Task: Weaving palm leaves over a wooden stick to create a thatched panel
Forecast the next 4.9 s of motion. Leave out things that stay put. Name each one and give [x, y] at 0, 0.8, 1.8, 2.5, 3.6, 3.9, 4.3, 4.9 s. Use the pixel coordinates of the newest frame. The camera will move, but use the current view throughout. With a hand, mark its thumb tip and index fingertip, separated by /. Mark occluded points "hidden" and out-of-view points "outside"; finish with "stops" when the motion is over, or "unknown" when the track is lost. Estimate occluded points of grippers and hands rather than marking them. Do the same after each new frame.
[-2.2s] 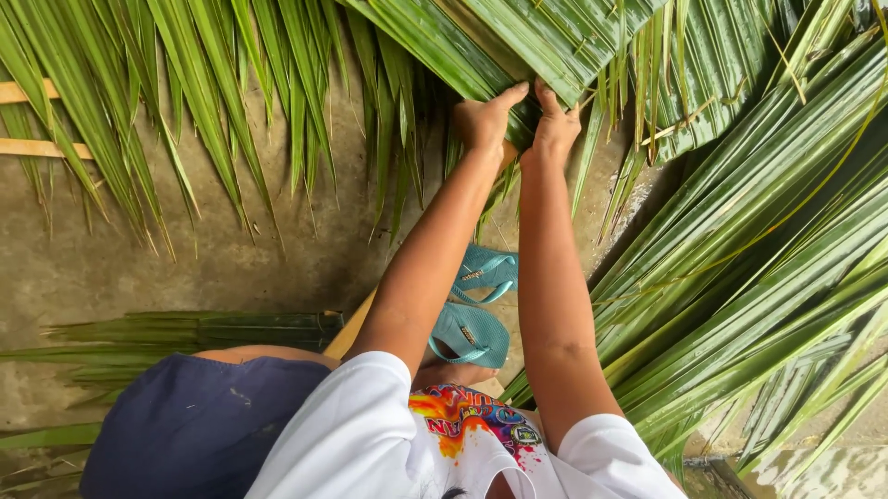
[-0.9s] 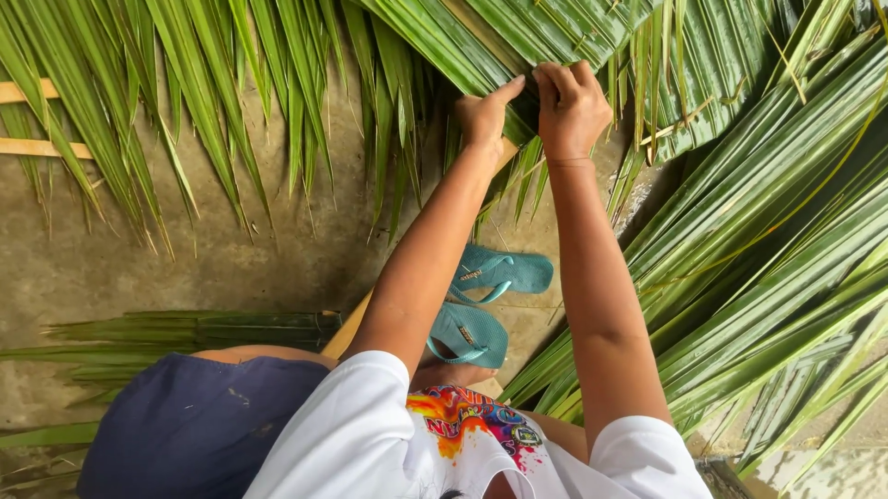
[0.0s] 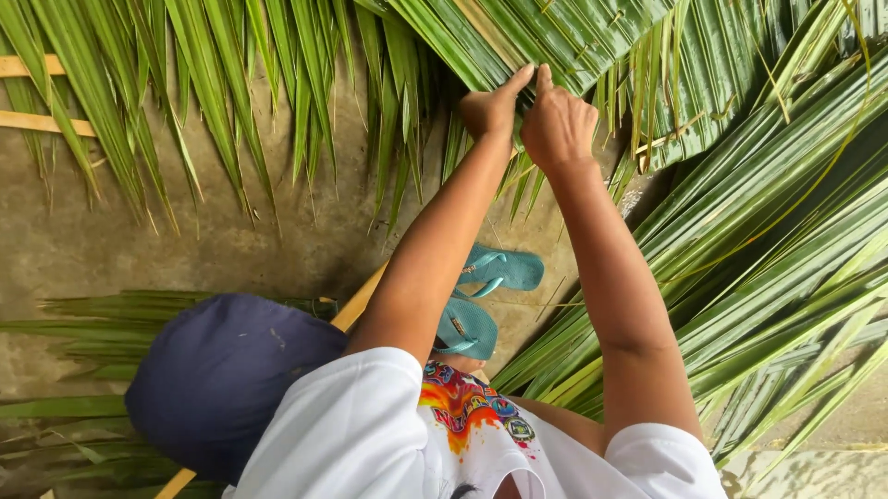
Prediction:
thin yellow-green stitching strip: [552, 83] [594, 0] [623, 92] [582, 116] [579, 39] stops
left hand: [524, 67]/[503, 99] [523, 75]/[504, 109] [528, 69]/[512, 88] [534, 69]/[524, 79] [527, 64]/[523, 79] [528, 64]/[524, 71] [528, 64]/[518, 85] [522, 71]/[512, 95]
right hand: [549, 102]/[554, 61] [549, 10]/[548, 14] [582, 80]/[591, 75] [590, 85]/[577, 76] [640, 109]/[651, 99] [638, 83]/[609, 70] [578, 114]/[583, 121] [611, 57]/[591, 73]

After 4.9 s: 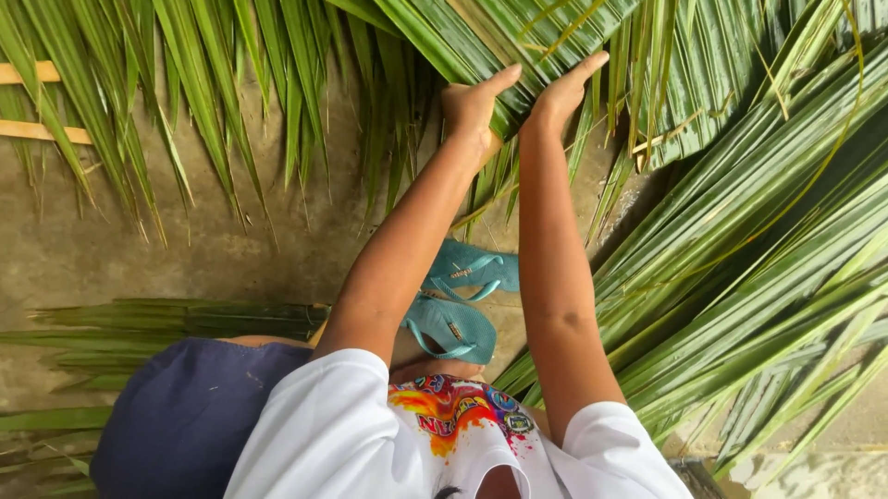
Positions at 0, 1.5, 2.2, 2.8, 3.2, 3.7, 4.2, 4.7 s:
thin yellow-green stitching strip: [569, 28] [586, 35] [570, 29] [536, 20] [543, 21] [538, 34] [551, 30] [552, 48]
left hand: [513, 70]/[502, 95] [508, 76]/[499, 83] [512, 69]/[507, 77] [503, 68]/[497, 74] stops
right hand: [604, 58]/[583, 70] [527, 85]/[532, 81] [535, 95]/[530, 95] [547, 67]/[544, 69] [547, 66]/[545, 69] [542, 66]/[538, 72] [542, 67]/[539, 75] [535, 71]/[532, 82]

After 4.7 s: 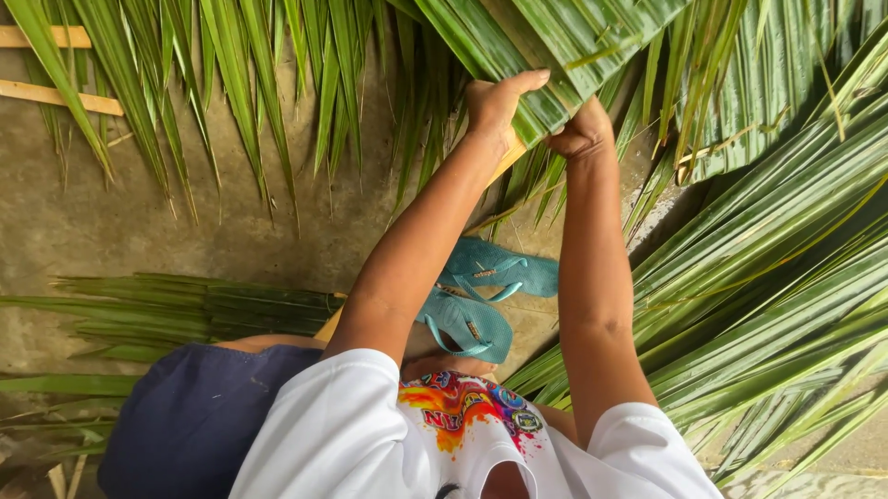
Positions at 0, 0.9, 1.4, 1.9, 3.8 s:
thin yellow-green stitching strip: [594, 57] [593, 67] [527, 123] [485, 192] hidden
left hand: [539, 77]/[531, 81] [535, 79]/[532, 89] [534, 82]/[514, 100] [536, 83]/[529, 93] [530, 75]/[519, 91]
right hand: [567, 74]/[562, 86] [552, 91]/[555, 85] [493, 173]/[477, 174] [406, 299]/[397, 306] unknown

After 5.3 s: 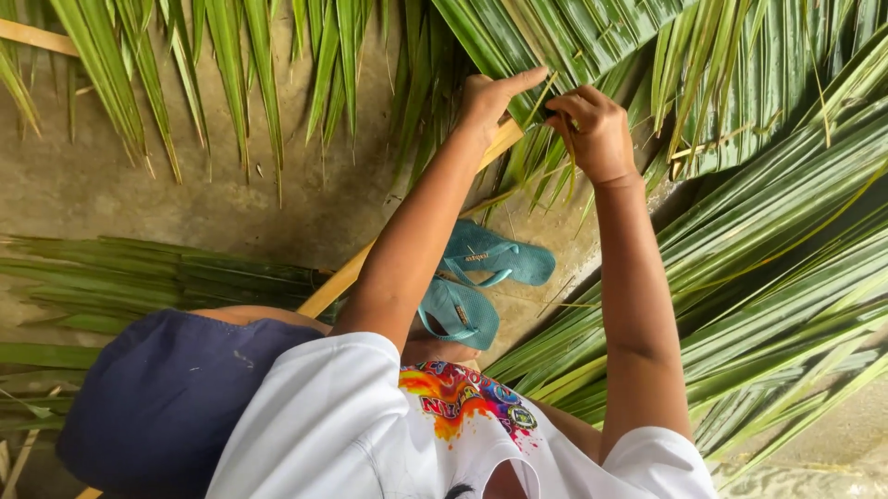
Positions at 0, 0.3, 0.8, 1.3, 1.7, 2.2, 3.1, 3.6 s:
thin yellow-green stitching strip: [566, 146] [564, 148] [590, 187] [587, 168] [563, 172] [570, 164] [573, 145] [577, 150]
left hand: [538, 66]/[511, 91] [529, 72]/[494, 90] [529, 67]/[494, 87] [526, 69]/[490, 94] [522, 68]/[490, 91] stops
right hand: [550, 107]/[550, 101] [547, 110]/[545, 97] [599, 70]/[597, 59] [566, 96]/[577, 93] [549, 87]/[556, 88] [550, 86]/[560, 89] [552, 77]/[560, 81] [555, 77]/[562, 83]

